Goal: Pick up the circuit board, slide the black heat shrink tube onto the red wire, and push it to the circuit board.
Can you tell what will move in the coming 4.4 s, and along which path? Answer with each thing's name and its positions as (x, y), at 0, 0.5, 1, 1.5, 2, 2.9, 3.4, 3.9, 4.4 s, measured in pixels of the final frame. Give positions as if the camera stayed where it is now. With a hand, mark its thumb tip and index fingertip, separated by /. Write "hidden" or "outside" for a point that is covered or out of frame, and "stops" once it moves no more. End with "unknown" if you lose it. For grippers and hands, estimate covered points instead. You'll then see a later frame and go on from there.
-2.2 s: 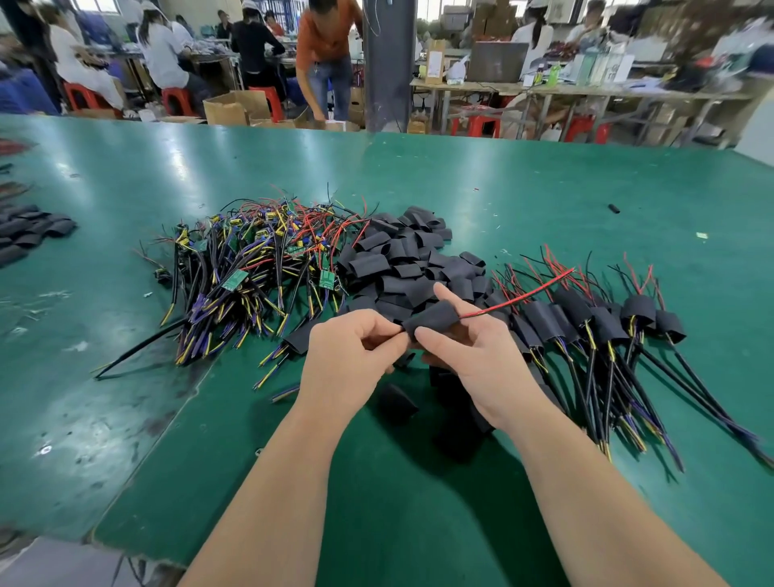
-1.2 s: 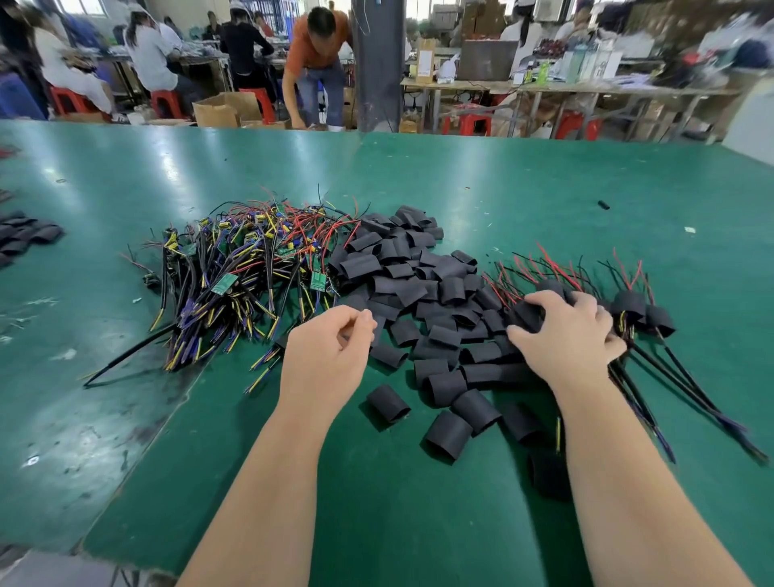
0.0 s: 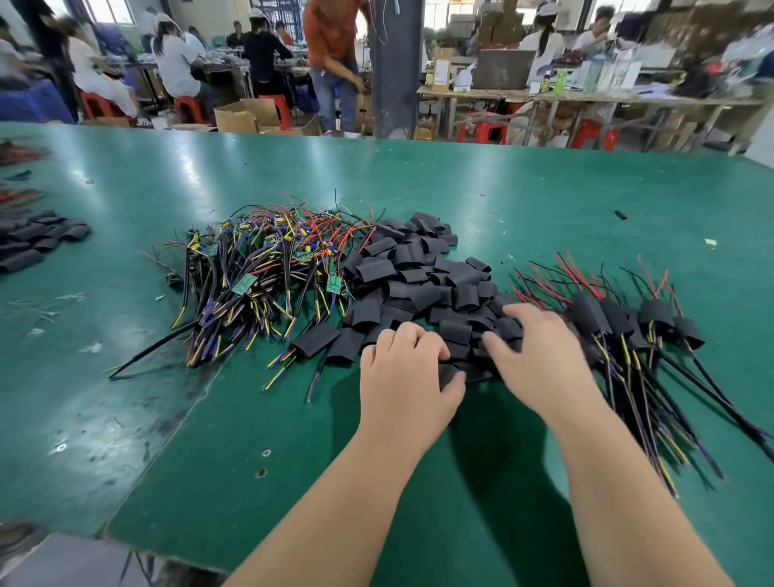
wired green circuit board: hidden hidden hidden hidden hidden (334, 287) (431, 309) (436, 312) (439, 314)
wired green circuit board: hidden hidden hidden (287, 334) hidden hidden hidden (234, 376) (234, 376)
handful of black tubes: (441, 369) (415, 410) stops
left hand: (462, 370)/(443, 358) (307, 294)/(291, 255) (264, 281)/(274, 268) (312, 314)/(287, 345) (319, 317)/(311, 337) (316, 291)/(324, 280) (402, 306)/(409, 293) (399, 305)/(408, 308) (399, 303)/(407, 302)
right hand: (489, 332)/(506, 307) (446, 327)/(446, 314) (454, 324)/(448, 321) (457, 329)/(452, 317) (460, 333)/(448, 319) (469, 327)/(454, 315) (443, 310)/(440, 304) (443, 322)/(447, 305) (436, 324)/(462, 322)

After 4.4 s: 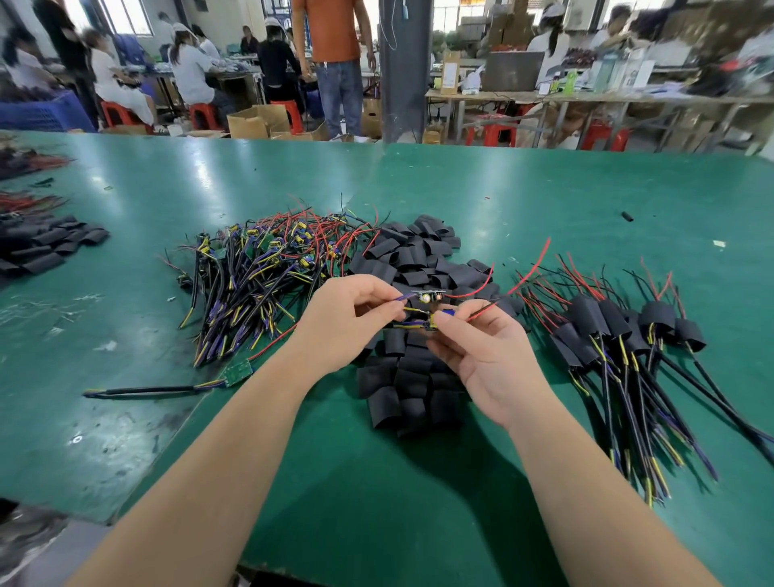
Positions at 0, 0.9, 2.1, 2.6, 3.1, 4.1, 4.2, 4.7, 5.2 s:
wired green circuit board: (435, 315) (441, 311) (453, 313) (450, 327) (333, 289) (372, 298) (379, 300) (391, 305) (388, 304)
black heat shrink tube: hidden hidden hidden hidden hidden (417, 300) (429, 305) (518, 307) (514, 313)
left hand: (397, 304)/(404, 303) (402, 302)/(417, 306) (447, 342)/(437, 313) (433, 335)/(438, 319) (321, 304)/(332, 314) (354, 312)/(367, 327) (358, 315)/(373, 324) (364, 311)/(383, 306) (365, 311)/(385, 309)
right hand: (432, 325)/(456, 322) (437, 322)/(488, 305) (451, 312)/(467, 300) (450, 305)/(468, 323) (483, 311)/(473, 305) (408, 293)/(439, 299) (434, 291)/(473, 301) (532, 288)/(512, 299) (524, 295)/(505, 300)

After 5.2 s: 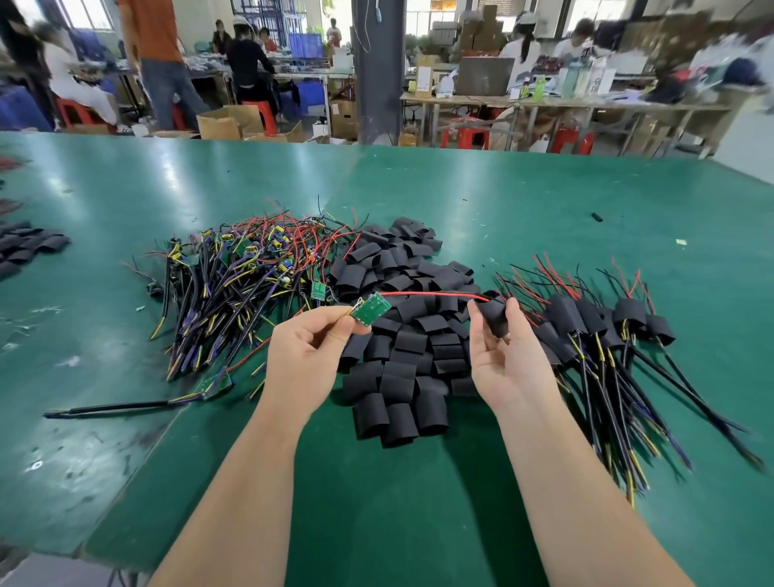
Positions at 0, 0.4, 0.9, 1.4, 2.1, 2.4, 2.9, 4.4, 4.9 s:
wired green circuit board: (370, 309) (367, 307) (364, 305) (387, 320) (401, 316) (402, 321) (401, 324) (411, 327) (411, 331)
black heat shrink tube: (495, 313) (497, 298) (504, 291) (487, 294) (436, 305) (423, 318) (412, 324) (420, 326) (415, 330)
left hand: (347, 317)/(368, 314) (345, 315)/(363, 310) (341, 312)/(361, 308) (365, 328)/(375, 313) (384, 325)/(394, 315) (383, 321)/(391, 315) (369, 314)/(378, 314) (386, 327)/(391, 329) (389, 342)/(389, 337)
right hand: (504, 296)/(485, 301) (507, 285)/(478, 288) (524, 273)/(490, 275) (496, 286)/(491, 281) (446, 307)/(443, 284) (422, 319)/(428, 312) (417, 330)/(413, 304) (433, 301)/(413, 314) (413, 326)/(413, 295)

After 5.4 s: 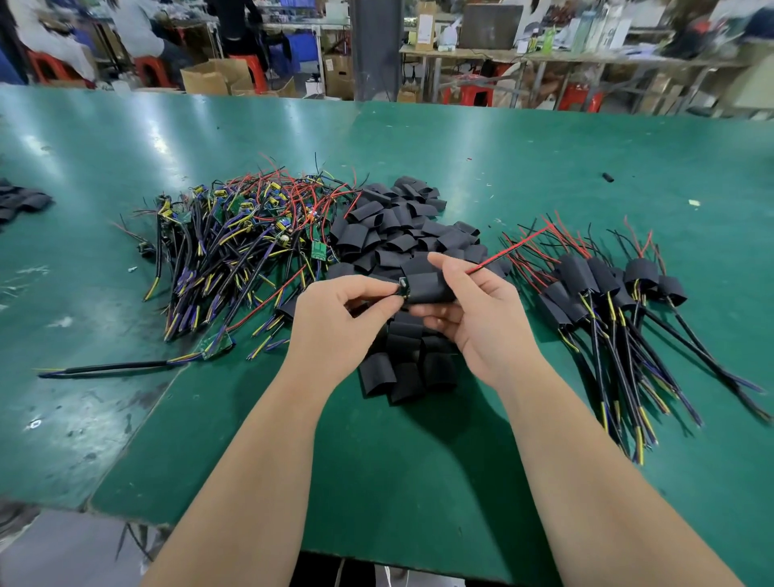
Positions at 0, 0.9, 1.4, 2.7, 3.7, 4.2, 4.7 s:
wired green circuit board: (424, 287) (443, 254) (594, 250) (599, 272) stops
black heat shrink tube: (429, 287) (446, 253) (594, 250) (599, 272) stops
wired green circuit board: hidden hidden hidden (417, 285) (375, 271) (361, 255) (358, 254)
black heat shrink tube: hidden hidden hidden hidden (420, 325) (459, 257) (507, 245)
left hand: (394, 299)/(399, 288) (381, 271)/(392, 271) (297, 303)/(275, 261) (370, 287)/(388, 287) (340, 280)/(359, 290) (321, 284)/(346, 269) (323, 277)/(347, 268)
right hand: (442, 262)/(426, 258) (443, 256)/(447, 264) (600, 271)/(593, 237) (428, 287)/(431, 260) (408, 325)/(419, 312) (462, 258)/(469, 247) (515, 242)/(487, 244)

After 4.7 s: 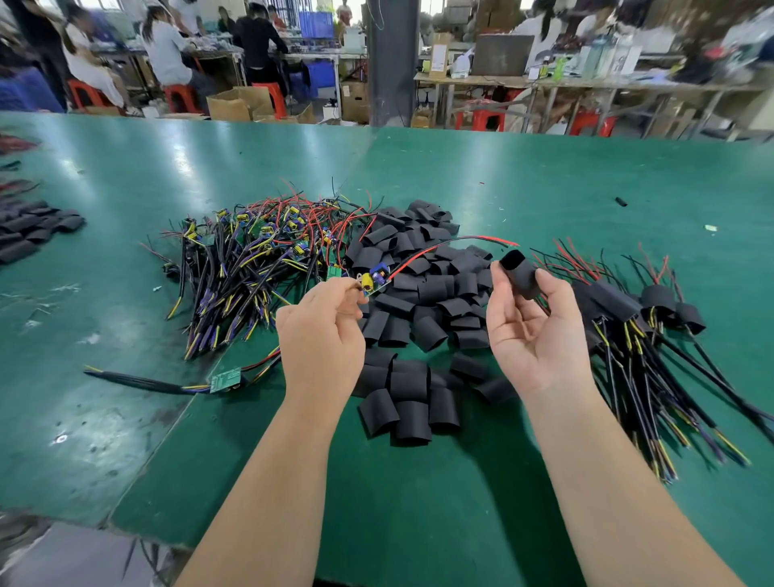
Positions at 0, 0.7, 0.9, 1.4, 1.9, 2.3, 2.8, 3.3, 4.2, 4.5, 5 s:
wired green circuit board: (374, 280) (408, 301) (410, 302) (404, 304) (410, 310) (431, 304) (427, 301) (468, 274) hidden hidden hidden
black heat shrink tube: (520, 272) (449, 289) (452, 287) (445, 297) (446, 308) (450, 303) (433, 298) (472, 272) hidden hidden hidden
wired green circuit board: (225, 380) (225, 380) (225, 380) (225, 380) (225, 380) (225, 380) (225, 380) (225, 380) (225, 380) (234, 378) (394, 319)
left hand: (339, 302)/(362, 292) (370, 313)/(389, 311) (376, 310)/(393, 312) (367, 310)/(386, 319) (368, 313)/(385, 315) (397, 308)/(412, 309) (394, 305)/(399, 316) (398, 298)/(382, 279) (312, 330)/(297, 295) (275, 349)/(271, 351) (396, 294)/(406, 290)
right hand: (528, 270)/(500, 271) (440, 292)/(488, 281) (444, 292)/(485, 276) (430, 313)/(435, 286) (428, 315)/(426, 298) (439, 306)/(427, 288) (440, 300)/(437, 270) (470, 282)/(494, 279) (518, 301)/(506, 282) (508, 303)/(492, 286) (424, 319)/(412, 290)

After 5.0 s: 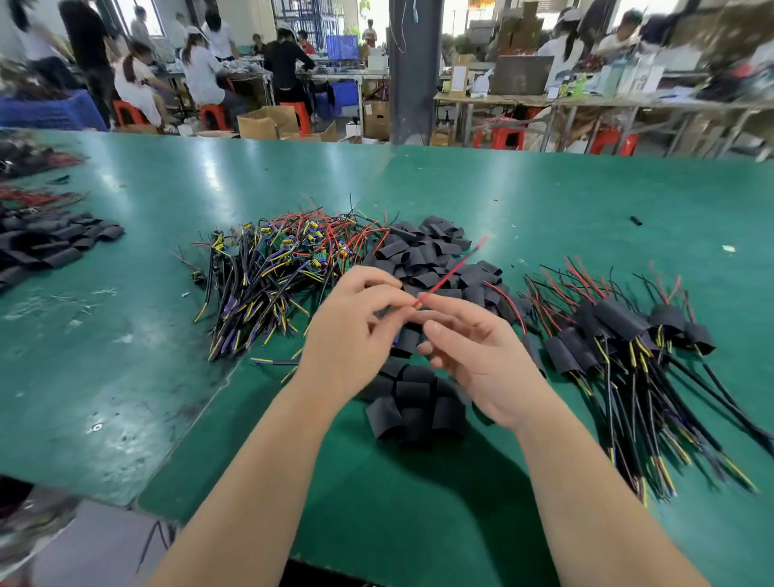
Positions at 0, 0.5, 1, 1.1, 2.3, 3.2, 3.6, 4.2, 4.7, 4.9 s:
wired green circuit board: (385, 322) (424, 338) (396, 322) (387, 317) (330, 283) (362, 295) (371, 300) (370, 300) (379, 307) (389, 308)
black heat shrink tube: hidden hidden hidden hidden (413, 298) (513, 288) (517, 285) (521, 283) (515, 288) (484, 303)
left hand: (403, 305)/(413, 302) (426, 345)/(416, 330) (383, 309)/(383, 286) (371, 306)/(377, 292) (334, 296)/(331, 282) (352, 308)/(361, 291) (358, 313)/(367, 294) (355, 312)/(364, 295) (366, 317)/(372, 299) (378, 317)/(384, 298)
right hand: (428, 330)/(418, 302) (451, 316)/(459, 319) (485, 330)/(479, 309) (507, 337)/(494, 309) (407, 307)/(407, 281) (538, 280)/(513, 276) (545, 272)/(517, 271) (553, 272)/(532, 272) (509, 290)/(513, 259) (463, 306)/(480, 278)

